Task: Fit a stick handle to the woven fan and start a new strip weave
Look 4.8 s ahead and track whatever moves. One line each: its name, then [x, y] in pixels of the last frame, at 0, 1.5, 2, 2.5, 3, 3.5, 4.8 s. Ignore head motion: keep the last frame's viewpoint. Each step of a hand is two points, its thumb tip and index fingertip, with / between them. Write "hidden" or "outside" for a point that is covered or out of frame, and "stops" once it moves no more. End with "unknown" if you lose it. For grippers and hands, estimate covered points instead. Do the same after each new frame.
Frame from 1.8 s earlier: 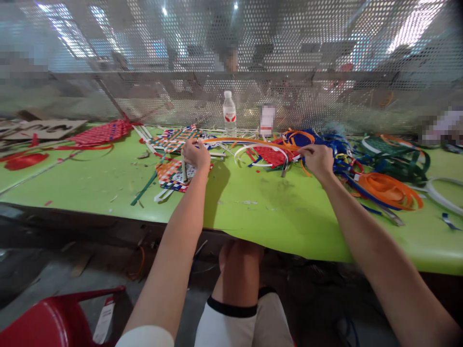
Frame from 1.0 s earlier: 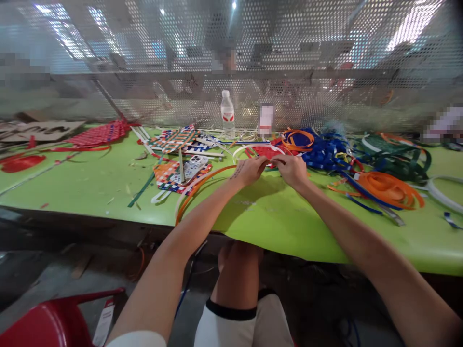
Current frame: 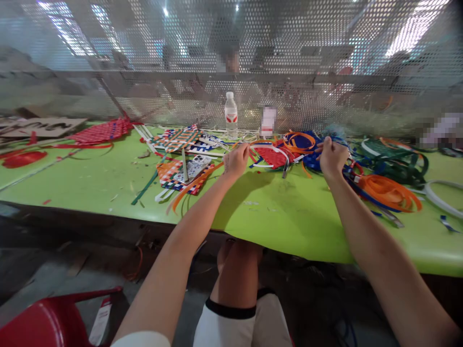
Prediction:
orange and white plastic strips: [217, 167] [219, 167] [219, 166] [219, 167] [219, 167] [221, 173] [227, 198]
scissors with yellow and red handles: [352, 170] hidden [368, 132] [342, 138] [343, 129] [306, 138] hidden
left hand: [248, 148]/[250, 151] [247, 150]/[250, 153] [248, 150]/[250, 152] [248, 149]/[251, 151] [248, 149]/[251, 151] [267, 159]/[269, 161] [276, 162]/[274, 168]

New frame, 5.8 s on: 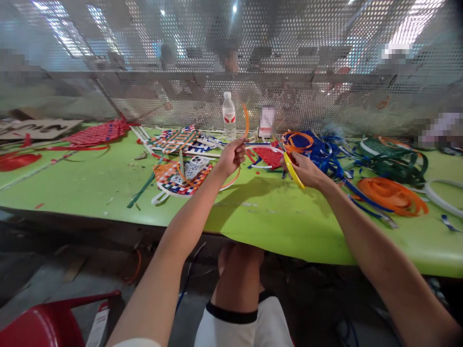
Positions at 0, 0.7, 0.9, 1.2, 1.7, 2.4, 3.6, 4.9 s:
orange and white plastic strips: [237, 166] [236, 168] [235, 169] [234, 170] [233, 170] [232, 171] [217, 176] [218, 169]
scissors with yellow and red handles: hidden [280, 163] [281, 164] [281, 162] [280, 164] [278, 164] [308, 148] [313, 170]
left hand: [246, 136]/[246, 143] [247, 143]/[249, 148] [248, 143]/[249, 149] [247, 143]/[249, 150] [248, 144]/[248, 151] [248, 141]/[247, 149] [264, 162]/[258, 169] [270, 168]/[269, 171]

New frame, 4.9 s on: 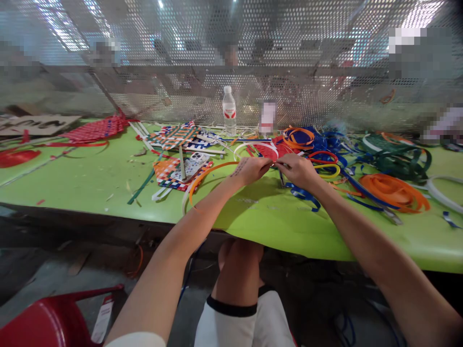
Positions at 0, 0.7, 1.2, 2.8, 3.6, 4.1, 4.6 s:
orange and white plastic strips: [218, 166] [248, 149] [250, 146] [254, 144] [246, 143] [252, 143] [262, 132]
left hand: [271, 165]/[270, 167] [251, 142]/[255, 152] [250, 134]/[253, 145] [251, 137]/[256, 144] unknown
right hand: [276, 164]/[273, 165] [305, 144]/[303, 152] [258, 191]/[260, 195] [257, 178]/[258, 178] [255, 178]/[259, 178] [257, 177]/[262, 179] [268, 164]/[269, 166]

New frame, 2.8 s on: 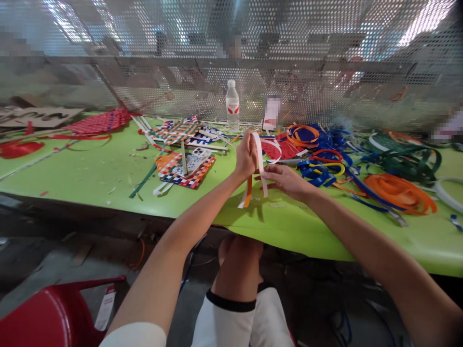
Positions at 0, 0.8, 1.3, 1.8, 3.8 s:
orange and white plastic strips: [257, 141] [250, 139] [255, 140] [265, 128] [265, 119]
right hand: [259, 175]/[260, 175] [258, 175]/[261, 175] [259, 175]/[265, 176] [271, 161]/[272, 163] [268, 168]/[269, 171]

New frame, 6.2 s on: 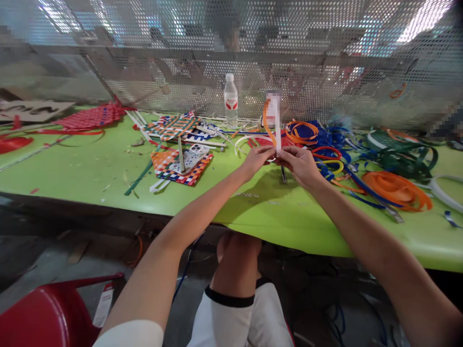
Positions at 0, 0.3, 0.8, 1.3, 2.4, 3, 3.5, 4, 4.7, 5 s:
orange and white plastic strips: [273, 116] [276, 106] [275, 108] [276, 107] [249, 128] [247, 126] [250, 125] [249, 129] [248, 137] [249, 135]
left hand: [277, 148]/[277, 151] [278, 149]/[279, 150] [279, 149]/[278, 152] [283, 146]/[279, 157] [278, 147]/[276, 154] [277, 147]/[276, 153] [279, 148]/[275, 154] [277, 146]/[276, 152] [252, 135]/[258, 143] [258, 133]/[257, 142]
right hand: [275, 152]/[276, 154] [274, 153]/[275, 155] [274, 154]/[275, 156] [275, 154]/[279, 157] [277, 159]/[271, 156] [278, 156]/[275, 155] [279, 159]/[274, 155] [278, 159]/[274, 155] [282, 160]/[278, 157] [279, 162]/[276, 160]

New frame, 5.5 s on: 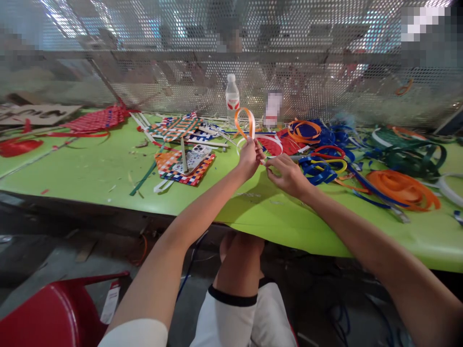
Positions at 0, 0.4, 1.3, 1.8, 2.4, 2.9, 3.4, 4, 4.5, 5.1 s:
orange and white plastic strips: [248, 131] [249, 129] [259, 140] [268, 145] [275, 149] [280, 153] [279, 151] [281, 145] stops
left hand: [250, 135]/[257, 142] [252, 132]/[258, 142] [252, 130]/[247, 132] [248, 128]/[246, 136] [256, 137]/[250, 149] [261, 145]/[252, 152] [257, 153]/[252, 153] [258, 146]/[252, 148] stops
right hand: [268, 170]/[263, 170] [269, 155]/[268, 170] [274, 165]/[280, 170] unknown

